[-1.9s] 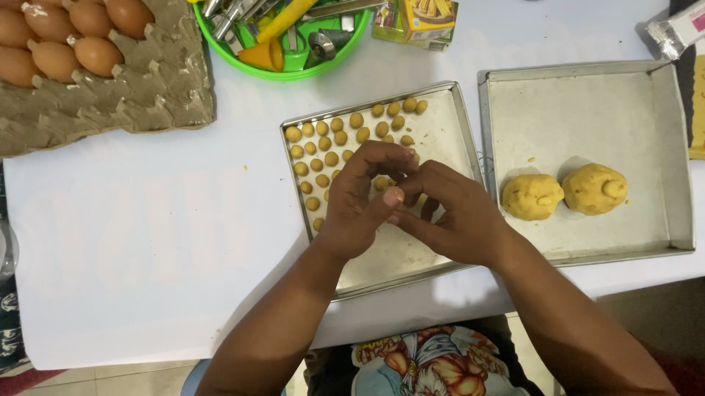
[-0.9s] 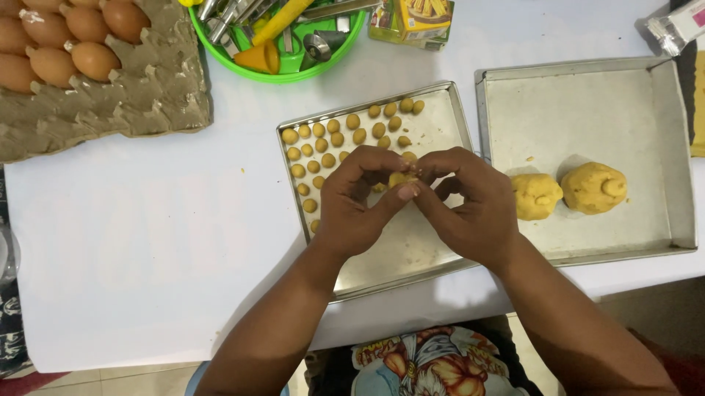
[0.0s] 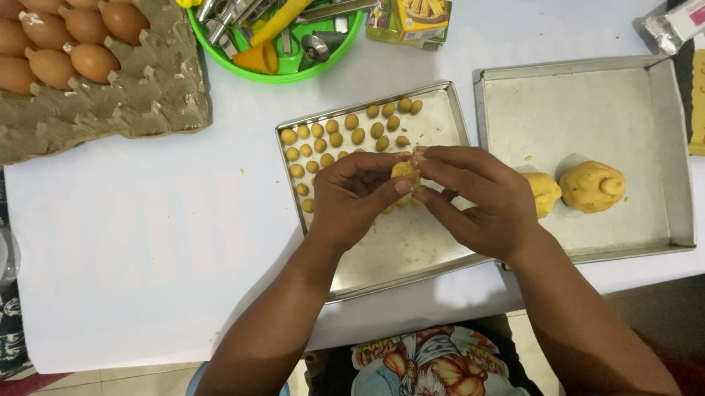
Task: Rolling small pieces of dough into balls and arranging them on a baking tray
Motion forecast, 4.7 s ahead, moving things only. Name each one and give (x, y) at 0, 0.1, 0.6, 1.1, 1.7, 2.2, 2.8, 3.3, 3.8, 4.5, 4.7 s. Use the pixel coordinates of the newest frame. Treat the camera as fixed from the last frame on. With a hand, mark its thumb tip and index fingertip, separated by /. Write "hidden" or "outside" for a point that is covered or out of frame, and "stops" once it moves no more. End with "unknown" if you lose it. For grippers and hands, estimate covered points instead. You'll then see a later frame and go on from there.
right hand: (422, 185)/(410, 161) (423, 186)/(412, 166) (419, 193)/(417, 174) (414, 192)/(410, 177) (414, 189)/(424, 187) (414, 185)/(418, 183) (416, 185)/(423, 180) (416, 184)/(422, 181) (418, 180)/(416, 169) (421, 176)/(426, 179) (424, 174)/(425, 178)

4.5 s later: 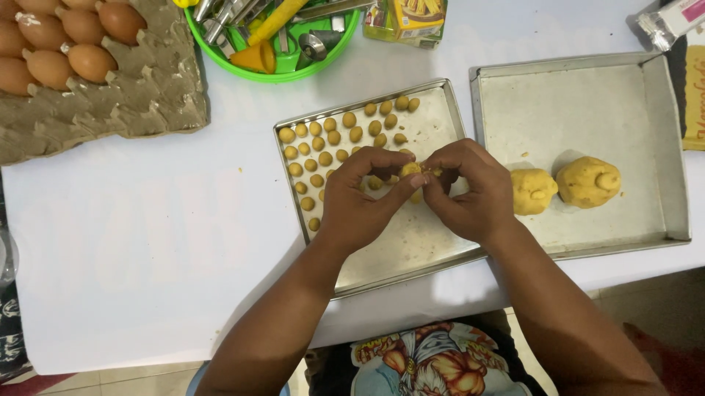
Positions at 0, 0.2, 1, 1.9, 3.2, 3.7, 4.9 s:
small lump of yellow dough: (411, 171) (410, 169) (411, 166) (417, 169) (410, 190) stops
left hand: (421, 178)/(409, 161) (419, 176)/(407, 159) (415, 172)/(409, 156) (422, 179)/(415, 158) (410, 165)/(407, 155) (400, 161)/(401, 154) (402, 162)/(398, 154)
right hand: (422, 168)/(427, 171) (425, 166)/(426, 170) (425, 168)/(426, 171) (427, 161)/(424, 157) (422, 158)/(406, 145) (418, 162)/(403, 146) (417, 165)/(413, 153)

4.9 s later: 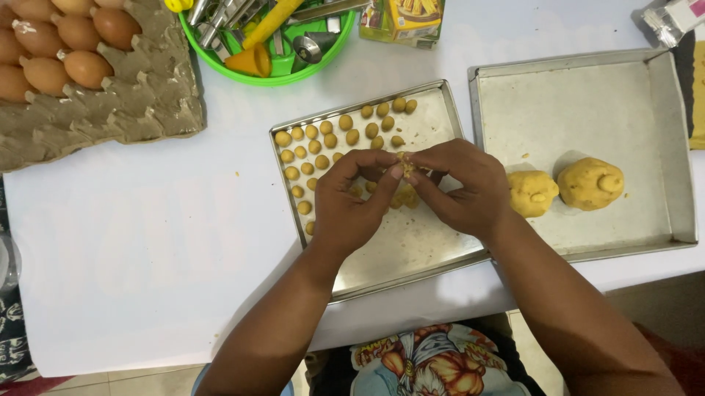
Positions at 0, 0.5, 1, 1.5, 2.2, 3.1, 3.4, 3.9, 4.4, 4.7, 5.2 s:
left hand: (398, 169)/(394, 161) (397, 170)/(395, 161) (399, 169)/(394, 163) (396, 170)/(396, 163) (393, 170)/(395, 162) (395, 169)/(396, 162) (396, 171)/(397, 162) (403, 171)/(401, 162) (385, 163)/(394, 153) (306, 149)/(372, 113) (271, 153)/(347, 102)
right hand: (413, 171)/(409, 160) (409, 173)/(407, 159) (414, 174)/(410, 165) (414, 175)/(409, 166) (412, 171)/(407, 164) (411, 171)/(407, 165) (413, 169)/(406, 161) (413, 167)/(413, 152) (411, 168)/(416, 158) (389, 197)/(373, 192) (369, 239)/(341, 201)

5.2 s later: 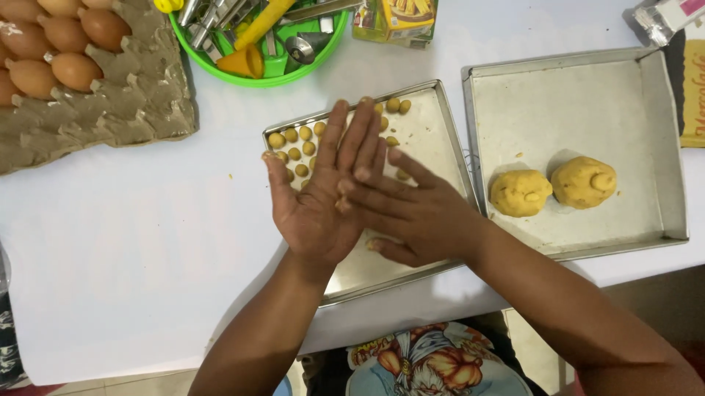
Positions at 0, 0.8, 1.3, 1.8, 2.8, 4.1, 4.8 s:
left hand: (266, 156)/(344, 103) (285, 153)/(377, 119) (292, 150)/(387, 122) (274, 151)/(362, 114) (234, 160)/(300, 97) (231, 167)/(301, 106) (233, 167)/(304, 110)
right hand: (368, 242)/(339, 204) (358, 250)/(337, 208) (357, 260)/(329, 213) (360, 251)/(330, 208) (361, 237)/(333, 198) (407, 166)/(397, 117) (419, 144)/(425, 94)

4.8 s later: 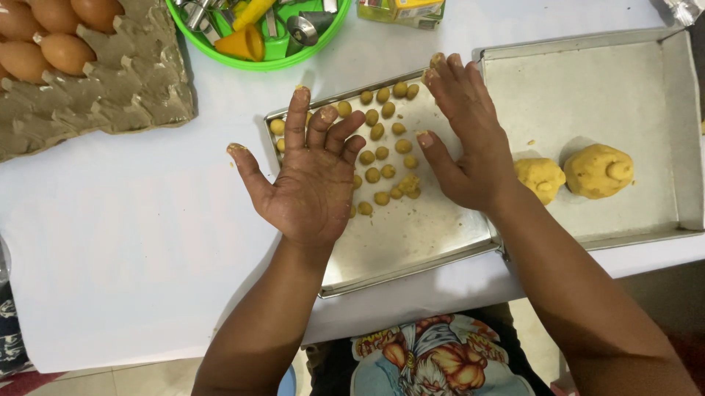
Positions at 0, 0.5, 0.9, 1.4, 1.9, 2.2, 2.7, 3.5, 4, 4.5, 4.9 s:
left hand: (232, 153)/(306, 92) (235, 154)/(308, 95) (238, 153)/(310, 97) (240, 151)/(312, 98) (240, 152)/(312, 100) (241, 152)/(312, 99) (242, 151)/(313, 100) (239, 151)/(311, 98) (229, 149)/(300, 95) (216, 150)/(281, 94) (213, 150)/(282, 95)
right hand: (426, 129)/(433, 75) (417, 132)/(411, 96) (401, 170)/(382, 149) (381, 198)/(367, 178) (366, 249)/(348, 222) (367, 235)/(353, 220) (372, 208)/(363, 210) (353, 224)/(358, 225) (354, 225)/(351, 219) (343, 238)/(332, 232) (344, 239)/(330, 228)

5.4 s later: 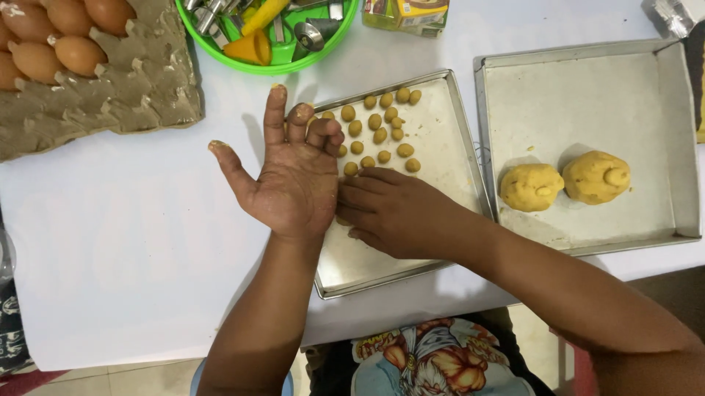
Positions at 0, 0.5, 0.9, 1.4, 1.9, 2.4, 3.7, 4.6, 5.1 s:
small lump of yellow dough: (411, 188) (411, 188) (411, 188) (411, 188) (417, 188) (397, 175) (430, 236) (430, 251) (429, 259)
left hand: (217, 149)/(280, 93) (201, 154)/(259, 92) (201, 154)/(260, 90) (197, 154)/(258, 89) (294, 156)/(339, 110) (412, 189)/(398, 161) (441, 253)/(434, 226) (288, 142)/(363, 110) (270, 152)/(349, 111)
right hand: (349, 229)/(339, 214) (399, 208)/(383, 179) (414, 218)/(399, 186) (428, 201)/(410, 176) (427, 202)/(425, 177) (404, 183)/(403, 176) (423, 180)/(434, 163) (366, 232)/(340, 220) (361, 238)/(333, 191)

